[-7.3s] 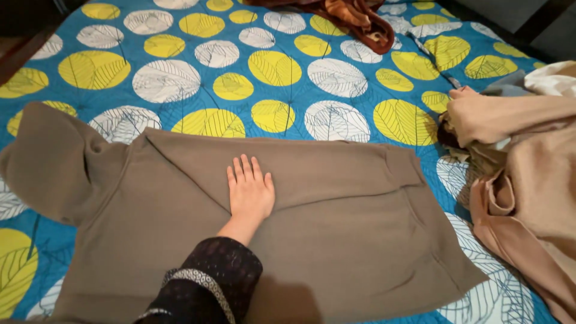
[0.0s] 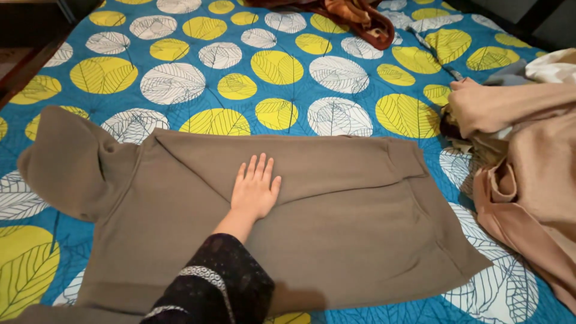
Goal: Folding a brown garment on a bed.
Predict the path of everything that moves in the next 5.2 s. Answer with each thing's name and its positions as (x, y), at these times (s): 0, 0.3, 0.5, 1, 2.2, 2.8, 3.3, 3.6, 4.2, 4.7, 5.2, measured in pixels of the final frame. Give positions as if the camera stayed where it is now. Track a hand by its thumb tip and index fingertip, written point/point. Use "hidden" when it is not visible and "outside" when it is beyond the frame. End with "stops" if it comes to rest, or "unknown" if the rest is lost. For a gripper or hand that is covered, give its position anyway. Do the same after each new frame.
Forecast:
brown hoodie: (261, 221) (261, 221) (261, 221) (261, 221) (261, 221) (253, 225) (248, 227) (242, 225) (248, 213) (241, 216) (237, 211)
left hand: (277, 179)/(267, 157) (206, 155)/(186, 141) (223, 146)/(205, 130) (245, 154)/(234, 138) (140, 250)/(139, 227) outside/(72, 300) outside/(39, 296) (12, 259)/(31, 231) (98, 210)/(82, 195) (7, 163)/outside (89, 215)/(93, 221)

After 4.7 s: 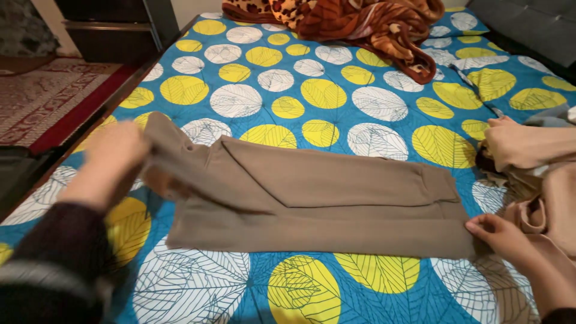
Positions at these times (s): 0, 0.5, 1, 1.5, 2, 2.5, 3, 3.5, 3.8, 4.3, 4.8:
left hand: (145, 142)/(137, 140) (188, 186)/(185, 193) (202, 211)/(190, 203) (198, 216)/(182, 226) (238, 195)/(240, 189) (277, 228)/(280, 215) (338, 236)/(334, 218) (310, 227)/(301, 206) (314, 228)/(305, 207) (258, 245)/(261, 220) (197, 239)/(195, 214)
right hand: (469, 226)/(469, 226) (468, 228)/(466, 233) (452, 229)/(467, 224) (467, 233)/(474, 249) (409, 218)/(406, 215) (369, 235)/(369, 223) (353, 237)/(355, 230) (449, 235)/(445, 214) (413, 232)/(419, 209) (447, 250)/(447, 225) (451, 255)/(454, 233)

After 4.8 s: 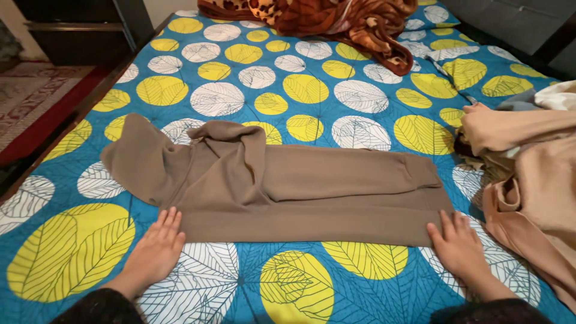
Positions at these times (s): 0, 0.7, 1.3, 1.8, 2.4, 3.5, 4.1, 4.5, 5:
left hand: (181, 240)/(177, 215) (313, 224)/(310, 204) (307, 219)/(296, 201) (387, 223)/(375, 202) (331, 229)/(323, 207) (184, 214)/(158, 207) (176, 213)/(147, 207) stops
right hand: (430, 238)/(433, 217) (313, 231)/(312, 211) (419, 218)/(421, 198) (418, 216)/(421, 195) (417, 217)/(420, 197) (417, 217)/(420, 197) (331, 210)/(335, 207) (282, 233)/(278, 212) (393, 230)/(383, 208)

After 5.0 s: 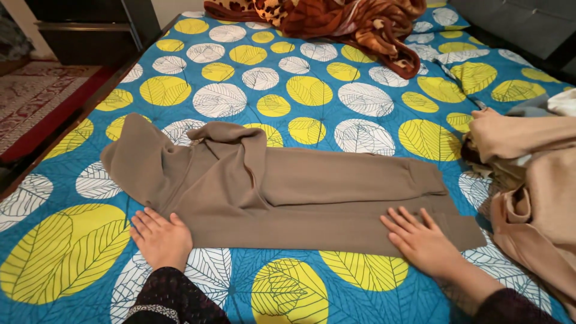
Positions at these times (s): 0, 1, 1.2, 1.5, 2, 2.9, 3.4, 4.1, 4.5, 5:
left hand: (173, 216)/(144, 209) (172, 215)/(143, 208) (173, 215)/(144, 208) (283, 214)/(283, 197) (296, 227)/(284, 206) (199, 217)/(178, 203) (187, 216)/(166, 202) stops
right hand: (394, 239)/(384, 217) (418, 234)/(416, 211) (419, 228)/(421, 207) (349, 223)/(362, 202) (394, 216)/(418, 201) (423, 212)/(443, 203) (416, 209)/(430, 197) (261, 244)/(263, 218) (351, 241)/(346, 217) (415, 239)/(406, 222)

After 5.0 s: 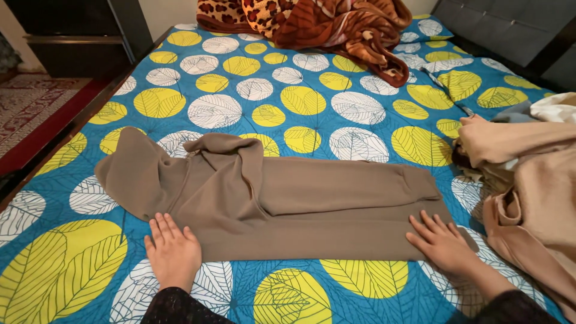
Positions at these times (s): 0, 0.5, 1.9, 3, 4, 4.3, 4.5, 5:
left hand: (187, 230)/(165, 215) (185, 229)/(164, 214) (229, 248)/(230, 222) (253, 236)/(252, 208) (272, 256)/(273, 236) (267, 252)/(274, 236) (267, 254)/(273, 236) (276, 261)/(276, 236)
right hand: (416, 244)/(407, 227) (390, 253)/(387, 226) (432, 243)/(431, 222) (337, 234)/(333, 215) (237, 156)/(240, 150) (241, 145)/(250, 147) (239, 151)/(252, 149) (298, 142)/(295, 139)

